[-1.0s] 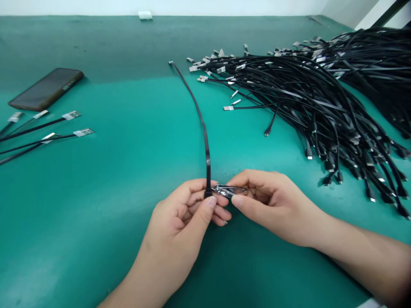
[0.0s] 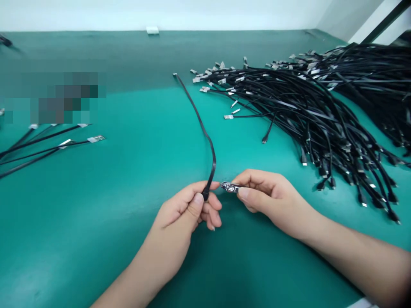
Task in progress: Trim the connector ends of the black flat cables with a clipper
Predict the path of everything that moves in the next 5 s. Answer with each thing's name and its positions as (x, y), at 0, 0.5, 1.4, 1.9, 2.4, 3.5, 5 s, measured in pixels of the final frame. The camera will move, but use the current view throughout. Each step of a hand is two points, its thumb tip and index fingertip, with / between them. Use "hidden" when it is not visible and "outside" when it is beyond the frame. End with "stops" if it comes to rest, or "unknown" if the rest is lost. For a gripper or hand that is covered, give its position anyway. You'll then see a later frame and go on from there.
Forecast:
metal nail clipper: (231, 187) (230, 193) (228, 195) (226, 198) (225, 200) (235, 190) hidden
black flat cable: (205, 132) (203, 132) (186, 138) (190, 140) (189, 142) (198, 144) hidden
left hand: (206, 192)/(220, 187) (209, 192)/(216, 183) (224, 207)/(212, 200) (220, 205)/(209, 198) (219, 205)/(208, 195) (221, 212)/(213, 200) (336, 181)/(319, 137)
right hand: (231, 191)/(231, 195) (231, 198)/(229, 199) (229, 204)/(226, 202) (226, 213)/(224, 205) (226, 209)/(221, 208) (238, 196)/(236, 201) unknown

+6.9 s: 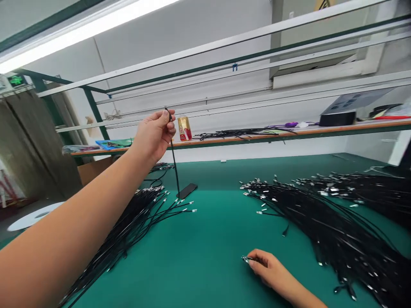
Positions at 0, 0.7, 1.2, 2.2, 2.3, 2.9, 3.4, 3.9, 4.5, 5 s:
metal nail clipper: (247, 259) (253, 247) (252, 250) (252, 247) (252, 247) (251, 250) (252, 252) (251, 254) (252, 256) (253, 257)
black flat cable: (175, 163) (239, 212) (238, 214) (243, 215) (242, 216) (240, 217) stops
left hand: (168, 114)/(171, 113) (246, 248)/(243, 246) (248, 252)/(245, 244) (246, 251)/(248, 244) (247, 251)/(248, 246) (248, 258)/(244, 244) (247, 257)/(243, 244) (246, 257)/(245, 244) (247, 259)/(245, 246) (248, 261)/(246, 247)
right hand: (246, 263)/(246, 267) (248, 246)/(249, 250) (248, 252)/(249, 256) (249, 249)/(249, 251) (249, 249)/(248, 252) (250, 253)/(250, 256) (250, 254)/(251, 258) (250, 256)/(250, 259) (251, 258)/(251, 261) (252, 260)/(253, 265)

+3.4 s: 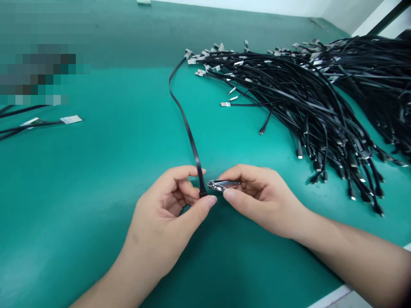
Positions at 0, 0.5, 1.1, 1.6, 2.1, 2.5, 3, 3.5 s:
metal nail clipper: (220, 186) (218, 189) (220, 189) (221, 191) (223, 192) (220, 181) (226, 163) (247, 170)
black flat cable: (186, 124) (187, 124) (188, 123) (192, 127) (191, 125) (177, 114) (163, 63) (97, 66)
left hand: (210, 196)/(202, 174) (209, 197)/(205, 177) (210, 198)/(206, 178) (211, 199)/(208, 179) (211, 200)/(206, 180) (209, 195)/(193, 208) (168, 170)/(172, 171) (117, 160)/(135, 163)
right hand: (219, 194)/(217, 194) (219, 197)/(215, 196) (220, 197)/(217, 196) (220, 199)/(222, 204) (221, 196)/(224, 203) (218, 185)/(220, 190) (228, 166)/(219, 167) (243, 156)/(243, 166)

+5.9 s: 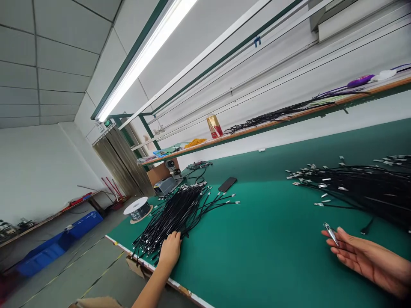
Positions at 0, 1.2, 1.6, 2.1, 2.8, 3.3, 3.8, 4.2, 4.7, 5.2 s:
metal nail clipper: (331, 234) (331, 235) (329, 229) (317, 235) (314, 243) (313, 242) (317, 246) (318, 247) (314, 241) (313, 242)
black flat cable: hidden (177, 231) (235, 214) (253, 203) (261, 200) (263, 201) (263, 202) (263, 203) (266, 203) (268, 203)
left hand: (185, 242)/(182, 235) (171, 247)/(169, 246) (247, 246)/(247, 247) (304, 232)/(308, 235) (304, 239)/(311, 232) (303, 241)/(311, 229) (306, 243)/(314, 232) (306, 244)/(315, 232) (305, 243)/(311, 230) (305, 242)/(308, 229)
right hand: (332, 229)/(329, 230) (328, 236)/(324, 236) (330, 229)/(326, 233) (314, 241)/(314, 239) (312, 245)/(316, 252) (310, 243)/(316, 253) (315, 248)/(319, 256) (317, 249)/(321, 259) (311, 242)/(319, 251) (308, 241)/(313, 251)

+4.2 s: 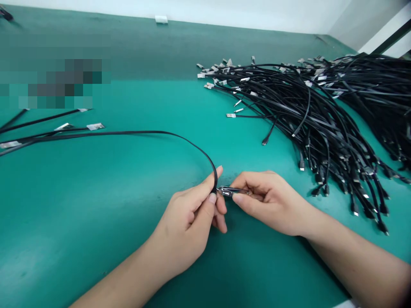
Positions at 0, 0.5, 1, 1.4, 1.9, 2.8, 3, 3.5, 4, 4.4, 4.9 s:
metal nail clipper: (229, 191) (229, 186) (227, 188) (227, 188) (228, 190) (235, 181) (234, 181) (233, 182) (232, 186) (229, 187) (230, 189)
black flat cable: (141, 132) (147, 130) (152, 130) (150, 128) (150, 131) (139, 154) (113, 209) (122, 134) (144, 125) (152, 124) (150, 125)
left hand: (216, 193)/(226, 167) (215, 192)/(223, 165) (216, 191)/(218, 164) (217, 190)/(219, 163) (218, 191)/(220, 164) (236, 204)/(220, 209) (227, 195)/(226, 196) (229, 192)/(225, 191) (223, 191)/(228, 177) (221, 192)/(229, 178) (222, 193)/(230, 180)
right hand: (230, 196)/(231, 205) (227, 194)/(232, 199) (222, 193)/(223, 201) (223, 193)/(226, 202) (223, 194)/(228, 202) (233, 179)/(233, 192) (234, 180)/(234, 192) (231, 184)/(233, 190) (230, 191)/(236, 195) (229, 190)/(228, 198) (227, 193)/(227, 205)

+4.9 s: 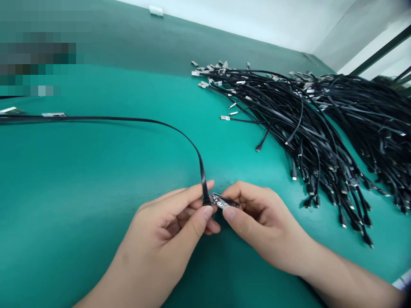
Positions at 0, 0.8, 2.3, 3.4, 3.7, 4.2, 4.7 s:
metal nail clipper: (221, 202) (220, 203) (219, 203) (220, 197) (222, 194) (220, 201) (219, 203)
black flat cable: (125, 119) (130, 123) (131, 126) (131, 126) (136, 125) (141, 125) (141, 125)
left hand: (211, 206)/(222, 191) (206, 207)/(223, 190) (207, 209)/(215, 232) (206, 208)/(219, 208) (203, 206)/(219, 189) (203, 206)/(217, 182) (205, 207)/(219, 187)
right hand: (217, 207)/(217, 221) (218, 206)/(219, 231) (218, 205)/(226, 228) (219, 200)/(226, 218) (221, 197)/(221, 213) (216, 204)/(214, 220) (216, 207)/(214, 225)

